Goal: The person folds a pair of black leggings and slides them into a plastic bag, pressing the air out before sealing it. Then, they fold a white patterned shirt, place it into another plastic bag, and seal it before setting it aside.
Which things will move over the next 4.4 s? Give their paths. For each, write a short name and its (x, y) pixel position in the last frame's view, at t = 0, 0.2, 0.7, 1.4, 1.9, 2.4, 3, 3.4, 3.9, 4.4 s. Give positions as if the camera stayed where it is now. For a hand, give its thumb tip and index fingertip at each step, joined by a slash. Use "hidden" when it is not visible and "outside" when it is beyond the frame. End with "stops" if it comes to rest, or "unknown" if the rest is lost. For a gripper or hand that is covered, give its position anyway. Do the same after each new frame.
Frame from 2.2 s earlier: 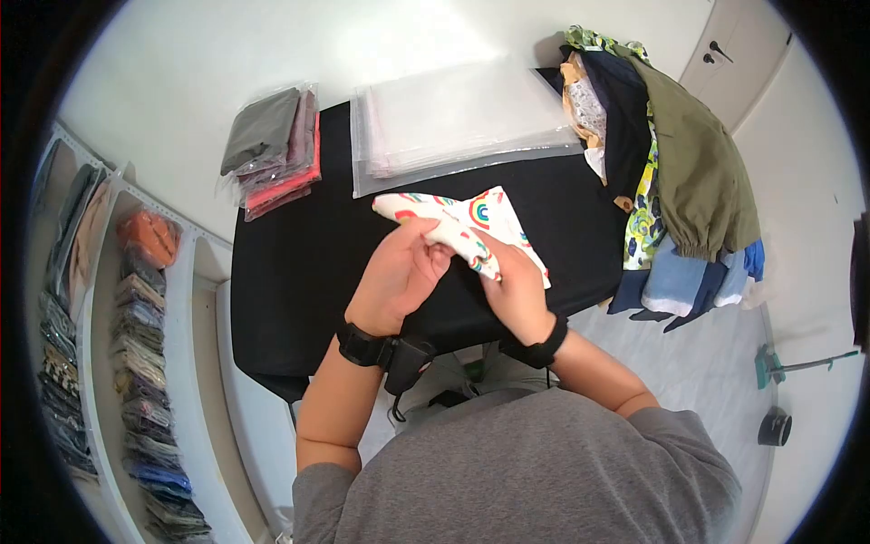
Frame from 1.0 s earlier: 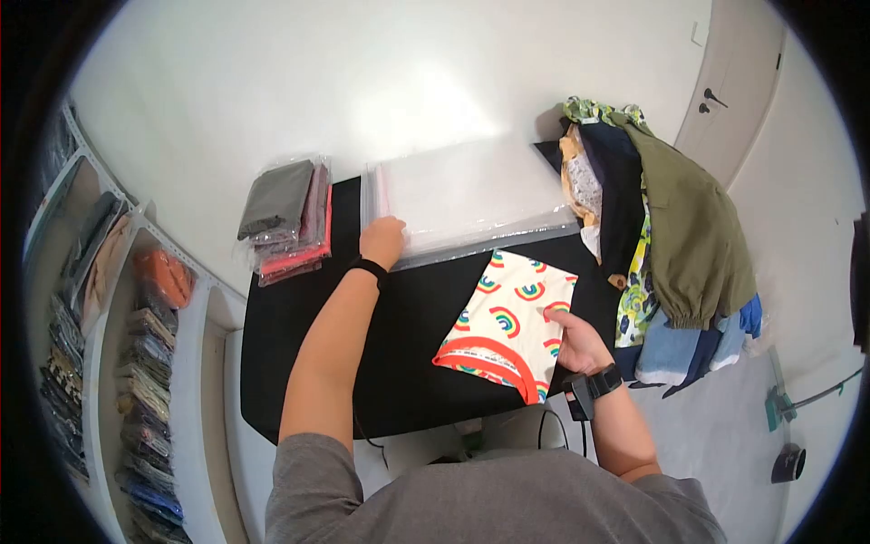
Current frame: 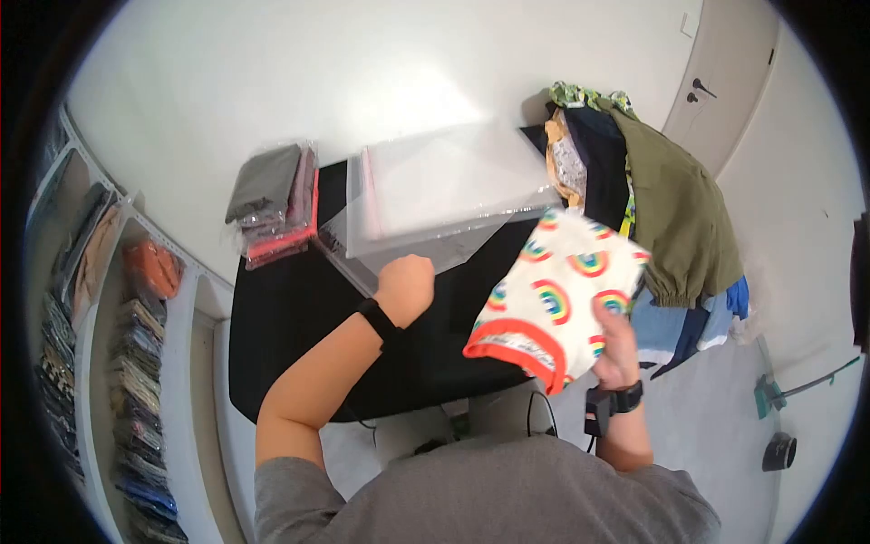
white rainbow-patterned shirt: (559, 298) (628, 300) (638, 323) (506, 381) (507, 334) (493, 318) (443, 277) (420, 260) (399, 236) (393, 236)
clear plastic bag: (419, 224) (437, 274) (466, 294) (469, 276) (454, 280) (442, 282) (439, 296) (432, 286) (417, 281) (424, 290)
left hand: (422, 279)/(418, 280) (506, 321)/(494, 309) (429, 381)/(444, 357) (430, 339)/(442, 303) (439, 352)/(456, 316) (444, 357)/(464, 322) (442, 384)/(458, 355) (474, 397)/(475, 365) (451, 413)/(456, 391) (448, 413)/(446, 394)
right hand: (598, 301)/(580, 284) (668, 317)/(654, 293) (678, 338)/(664, 316) (546, 366)/(521, 352) (538, 320)/(512, 318) (507, 325)/(490, 314) (450, 298)/(448, 295) (427, 272)/(420, 266) (404, 255)/(398, 253) (402, 264)/(395, 266)

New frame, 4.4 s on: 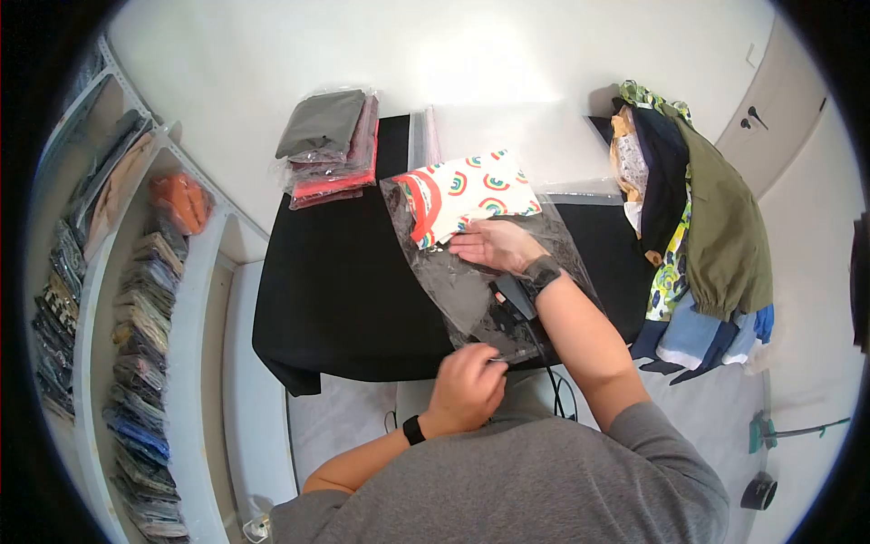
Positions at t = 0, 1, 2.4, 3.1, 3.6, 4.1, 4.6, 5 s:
white rainbow-patterned shirt: (465, 194) (469, 194) (469, 253) (468, 261) stops
clear plastic bag: (489, 254) (486, 252) (477, 298) (470, 271) (461, 259) stops
left hand: (497, 383)/(500, 363) (464, 358)/(469, 347) (384, 356)/(402, 318) (387, 300)/(396, 313) (378, 284)/(375, 308) (379, 285)/(373, 304) (392, 280)/(382, 281) (447, 288)/(451, 244)
right hand: (467, 225)/(458, 226) (405, 220)/(403, 196) (566, 316)/(547, 288) (557, 273)/(549, 286) (546, 259)/(549, 281) (547, 263)/(554, 284) (473, 290)/(463, 262) (486, 285)/(476, 248)

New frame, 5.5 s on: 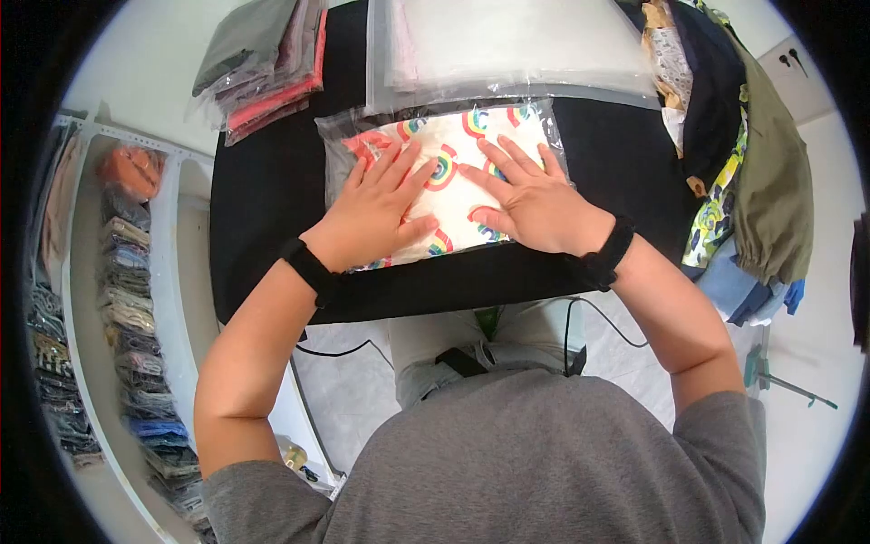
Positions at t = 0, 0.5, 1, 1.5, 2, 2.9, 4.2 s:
white rainbow-patterned shirt: (450, 184) (450, 184) (450, 184) (450, 184) (459, 168) (457, 214) (448, 217)
clear plastic bag: (448, 183) (448, 182) (447, 177) (447, 189) (454, 175) (456, 236) (448, 239)

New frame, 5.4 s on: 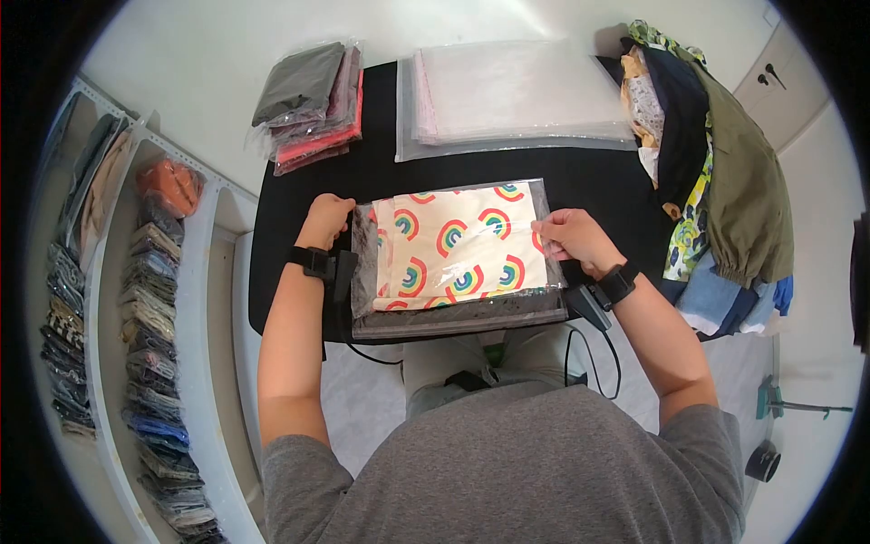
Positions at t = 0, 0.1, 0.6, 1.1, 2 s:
white rainbow-patterned shirt: (458, 245) (458, 245) (462, 245) (464, 252) (290, 73)
clear plastic bag: (457, 256) (457, 256) (463, 258) (465, 262) (291, 77)
left hand: (353, 198)/(346, 212) (353, 195)/(343, 210) (374, 240)/(378, 252) (390, 246)/(409, 243) (281, 97)/(280, 90)
right hand: (534, 225)/(538, 234) (534, 225)/(539, 234) (552, 218)/(544, 230) (550, 229)/(542, 235) (599, 223)/(587, 220)

